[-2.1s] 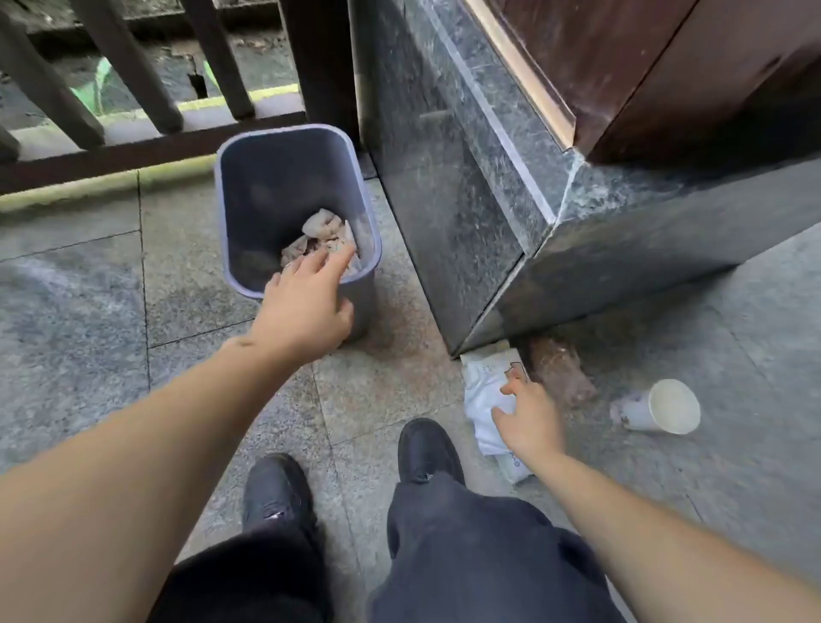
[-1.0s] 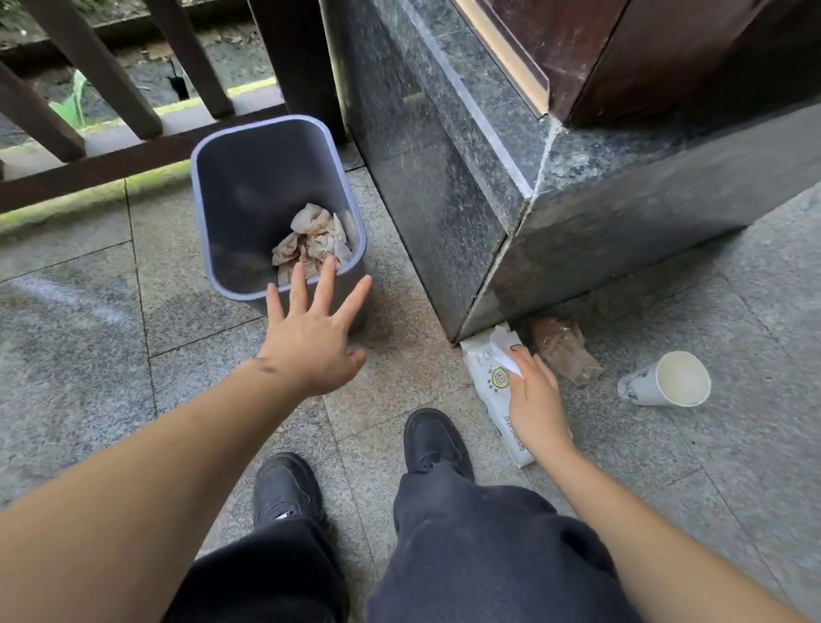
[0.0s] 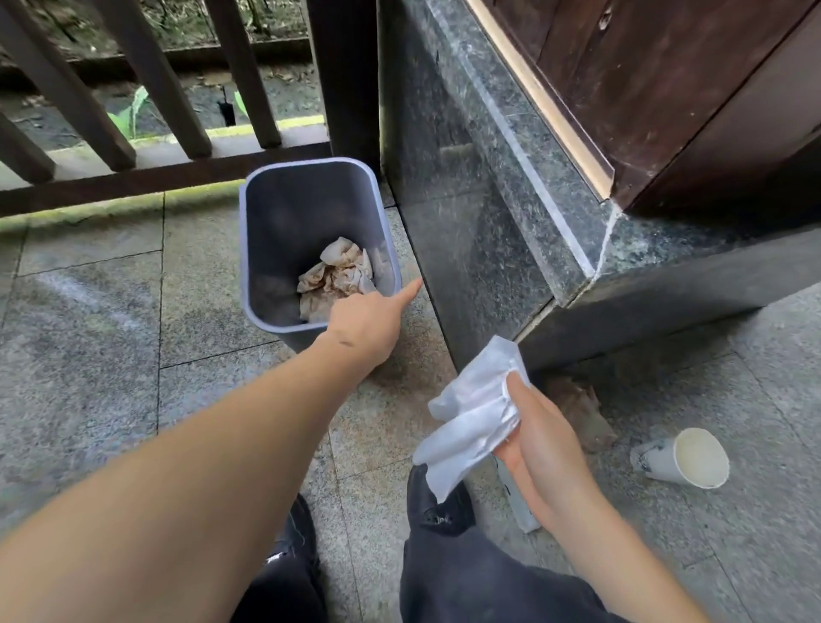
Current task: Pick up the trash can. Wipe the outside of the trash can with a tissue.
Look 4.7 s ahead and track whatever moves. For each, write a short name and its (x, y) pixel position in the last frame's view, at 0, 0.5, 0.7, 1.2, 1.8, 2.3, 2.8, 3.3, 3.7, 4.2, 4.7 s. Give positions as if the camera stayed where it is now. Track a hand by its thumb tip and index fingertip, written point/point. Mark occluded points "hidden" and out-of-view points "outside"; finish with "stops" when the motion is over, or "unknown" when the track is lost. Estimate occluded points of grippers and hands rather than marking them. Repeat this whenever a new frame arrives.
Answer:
gray-purple plastic trash can: (319, 251) (282, 350) (294, 441) (281, 481) (120, 359) (100, 302) (64, 286) (114, 312) (82, 317) (7, 302) (99, 370)
white tissue: (472, 414) (408, 324) (350, 255) (296, 315) outside outside (56, 247) (142, 200) (388, 149) outside (362, 220)
left hand: (370, 308)/(418, 264) (300, 321)/(311, 272) (244, 342)/(246, 308) (215, 366)/(208, 338) outside outside outside outside unknown
right hand: (508, 375)/(484, 376) (437, 257)/(416, 251) (381, 156)/(372, 174) (320, 225)/(332, 241) outside outside (56, 416)/outside (137, 352)/(30, 217) (364, 180)/(391, 162) outside (330, 232)/(338, 178)

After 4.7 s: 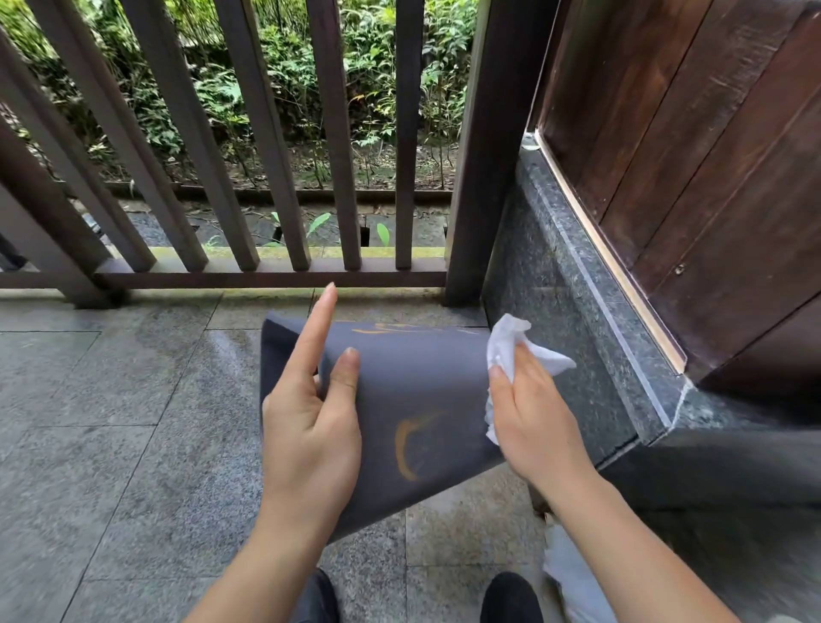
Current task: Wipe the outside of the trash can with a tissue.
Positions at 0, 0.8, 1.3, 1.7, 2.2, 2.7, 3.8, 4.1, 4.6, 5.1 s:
gray-purple plastic trash can: (391, 417) (425, 480) (391, 454) (399, 432) (368, 437) (378, 425) (360, 405) (363, 393) (378, 410) (343, 395)
white tissue: (516, 360) (471, 359) (420, 362) (394, 385) (461, 359) (389, 387) (477, 359) (487, 335) (386, 373) (449, 335)
left hand: (349, 355)/(332, 292) (353, 358)/(343, 314) (335, 345)/(327, 294) (306, 337)/(308, 297) (277, 338)/(276, 295) (271, 340)/(272, 296) (238, 354)/(243, 323) (233, 358)/(250, 327) (283, 321)/(309, 298) (334, 349)/(366, 307)
right hand: (497, 364)/(500, 330) (464, 380)/(451, 360) (407, 405)/(406, 344) (387, 444)/(389, 375) (445, 380)/(440, 344) (393, 436)/(390, 379) (463, 379)/(456, 369) (476, 354)/(467, 337) (373, 443)/(349, 388) (431, 377)/(419, 345)

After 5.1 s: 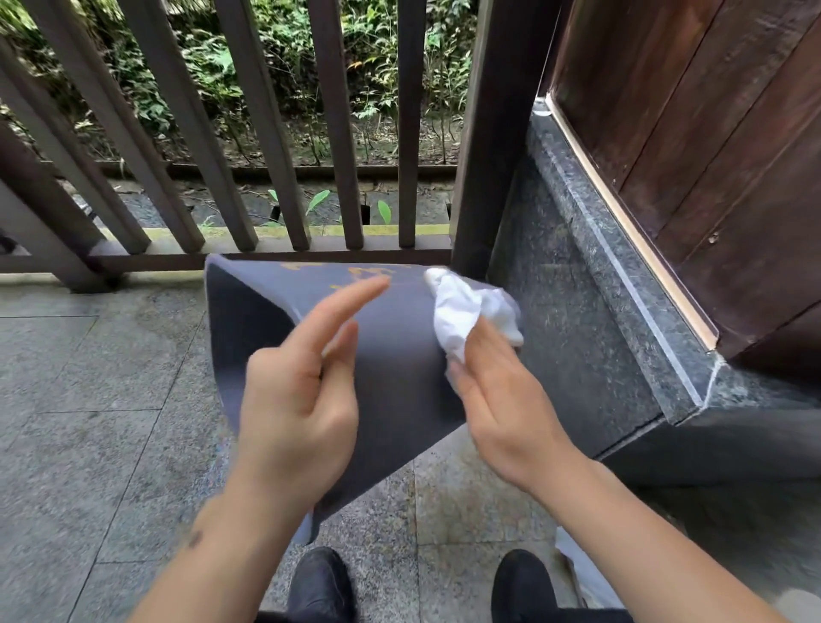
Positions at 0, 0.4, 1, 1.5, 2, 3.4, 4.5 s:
gray-purple plastic trash can: (359, 379) (398, 413) (410, 483) (409, 436) (403, 391) (414, 419) (446, 361)
white tissue: (468, 312) (420, 348) (402, 402) (387, 404) (372, 409) (366, 439) (379, 434)
left hand: (347, 329)/(383, 282) (378, 339)/(385, 264) (354, 342)/(348, 361) (327, 361)/(320, 321) (329, 355)/(341, 322) (356, 354)/(390, 338) (359, 338)/(373, 282)
right hand: (450, 357)/(436, 324) (361, 472)/(378, 349) (365, 518)/(365, 408) (371, 517)/(364, 451) (373, 504)/(354, 464) (362, 494)/(340, 510) (372, 485)/(326, 477)

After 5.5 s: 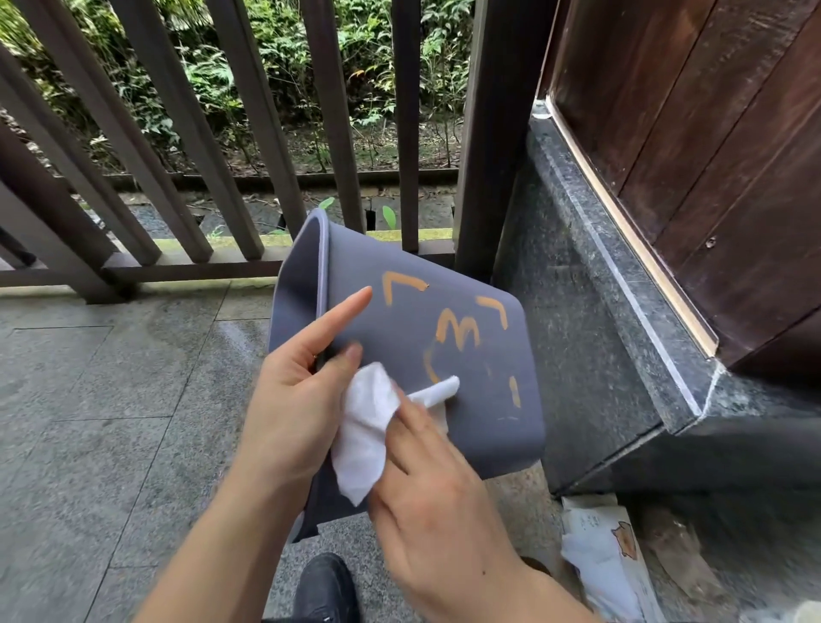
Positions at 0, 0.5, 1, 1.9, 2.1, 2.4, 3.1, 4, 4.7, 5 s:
gray-purple plastic trash can: (404, 366) (384, 368) (390, 363) (369, 377) (378, 378) (367, 369) (368, 381) (367, 378) (352, 376) (385, 361)
white tissue: (375, 421) (425, 411) (423, 370) (502, 348) (518, 318) (477, 356) (507, 344) (490, 351) (439, 370) (372, 390)
left hand: (358, 345)/(370, 291) (333, 334)/(333, 280) (358, 336)/(367, 286) (298, 340)/(295, 288) (303, 339)/(301, 286) (300, 336)/(299, 285) (309, 342)/(308, 289) (338, 340)/(350, 300) (312, 331)/(318, 287) (323, 336)/(333, 290)
right hand: (377, 479)/(347, 424) (418, 458)/(392, 402) (420, 429)/(409, 371) (508, 391)/(470, 367) (532, 354)/(495, 325) (488, 395)/(448, 362) (497, 381)/(486, 384) (486, 384)/(464, 387) (418, 420)/(406, 404) (351, 474)/(324, 422)

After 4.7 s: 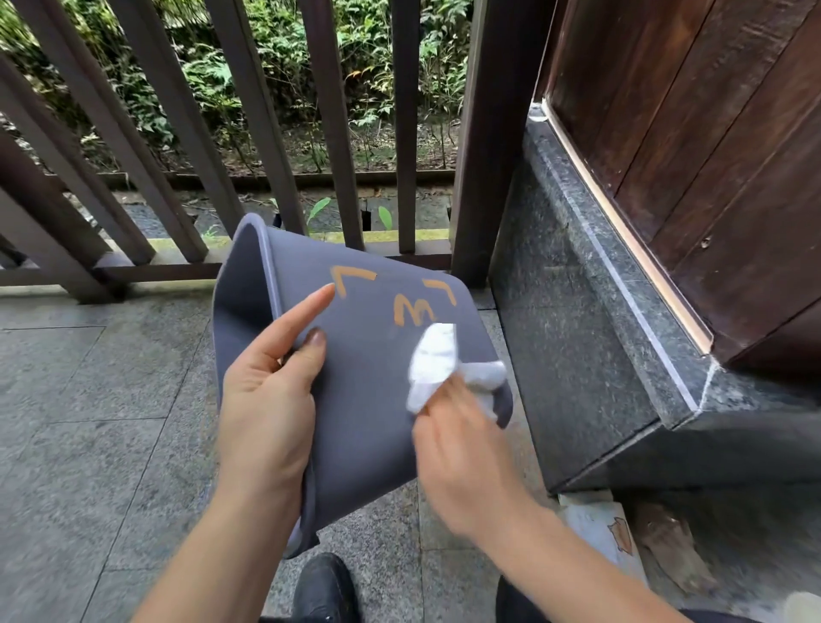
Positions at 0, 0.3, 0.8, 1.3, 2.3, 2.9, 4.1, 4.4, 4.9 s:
gray-purple plastic trash can: (359, 372) (392, 358) (438, 391) (428, 382) (446, 382) (448, 390) (445, 373) (456, 381) (449, 404)
white tissue: (443, 367) (379, 387) (548, 314) (466, 325) (473, 293) (456, 303) (451, 315) (459, 300) (555, 319)
left hand: (319, 328)/(326, 285) (330, 333)/(341, 288) (372, 346)/(385, 291) (351, 336)/(361, 290) (410, 352)/(440, 322) (417, 363)/(429, 297) (395, 361)/(421, 310) (412, 368)/(431, 318) (373, 370)/(372, 301)
right hand: (423, 416)/(410, 401) (359, 470)/(331, 418) (535, 338)/(523, 339) (450, 372)/(432, 346) (451, 342)/(435, 315) (440, 357)/(423, 329) (426, 368)/(418, 325) (438, 354)/(430, 320) (542, 333)/(543, 323)

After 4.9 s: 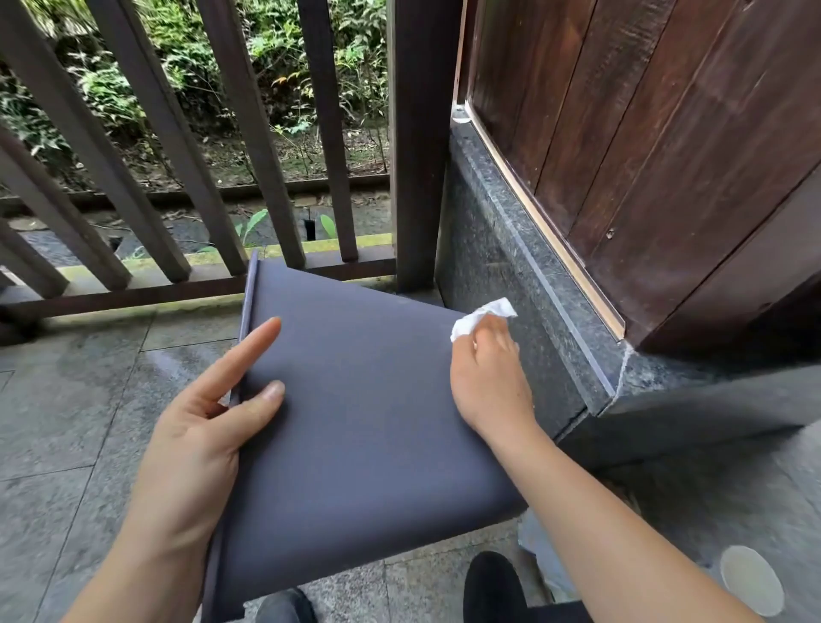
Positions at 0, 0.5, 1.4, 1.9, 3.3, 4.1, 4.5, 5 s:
gray-purple plastic trash can: (366, 424) (365, 425) (344, 444) (289, 462) (364, 479) (327, 506) (358, 504) (338, 424)
white tissue: (482, 319) (319, 429) (441, 346) (404, 404) (334, 407) (346, 398) (310, 440) (293, 435)
left hand: (280, 398)/(273, 324) (279, 385)/(274, 326) (300, 379)/(311, 341) (231, 387)/(237, 344) (305, 347)/(275, 277) (328, 360)/(308, 304) (299, 343)/(306, 346) (248, 387)/(265, 329)
right hand: (470, 335)/(474, 324) (282, 502)/(279, 433) (418, 356)/(408, 370) (413, 397)/(408, 419) (299, 463)/(268, 427) (289, 446)/(293, 372) (284, 516)/(272, 453) (292, 488)/(252, 454)

